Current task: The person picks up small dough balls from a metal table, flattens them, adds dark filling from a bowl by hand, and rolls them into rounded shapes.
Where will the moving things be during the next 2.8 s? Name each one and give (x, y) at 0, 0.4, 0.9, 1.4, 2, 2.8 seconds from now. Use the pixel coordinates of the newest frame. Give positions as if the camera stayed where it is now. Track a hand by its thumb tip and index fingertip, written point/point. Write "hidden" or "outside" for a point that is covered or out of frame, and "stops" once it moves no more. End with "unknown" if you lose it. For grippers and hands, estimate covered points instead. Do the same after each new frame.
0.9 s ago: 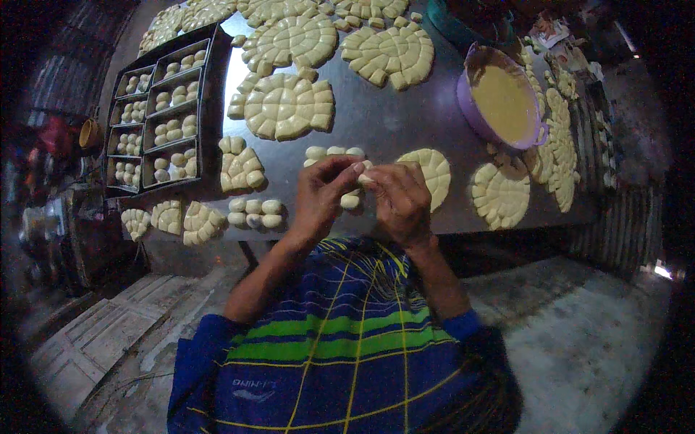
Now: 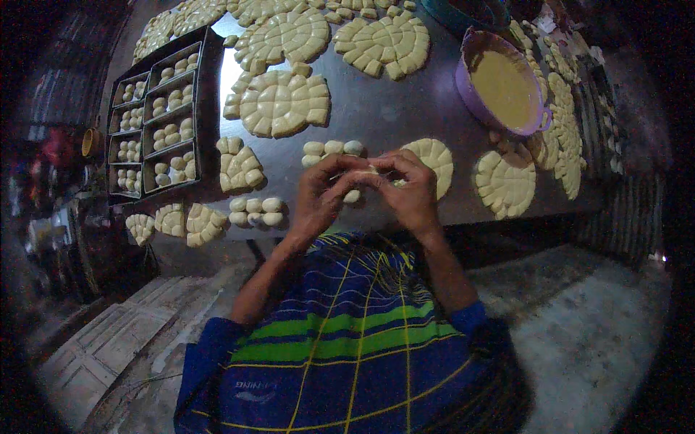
small pale dough ball: (369, 169) (361, 170) (369, 183) (350, 160) (364, 128) (364, 128)
left hand: (363, 176)/(363, 165) (360, 171)/(359, 167) (361, 173)/(352, 155) (355, 163)/(336, 120) (302, 167)/(295, 151) (427, 199)/(432, 170)
right hand: (367, 177)/(374, 163) (371, 174)/(373, 166) (372, 178)/(372, 176) (367, 163)/(361, 152) (390, 76)/(387, 74) (437, 155)/(441, 144)

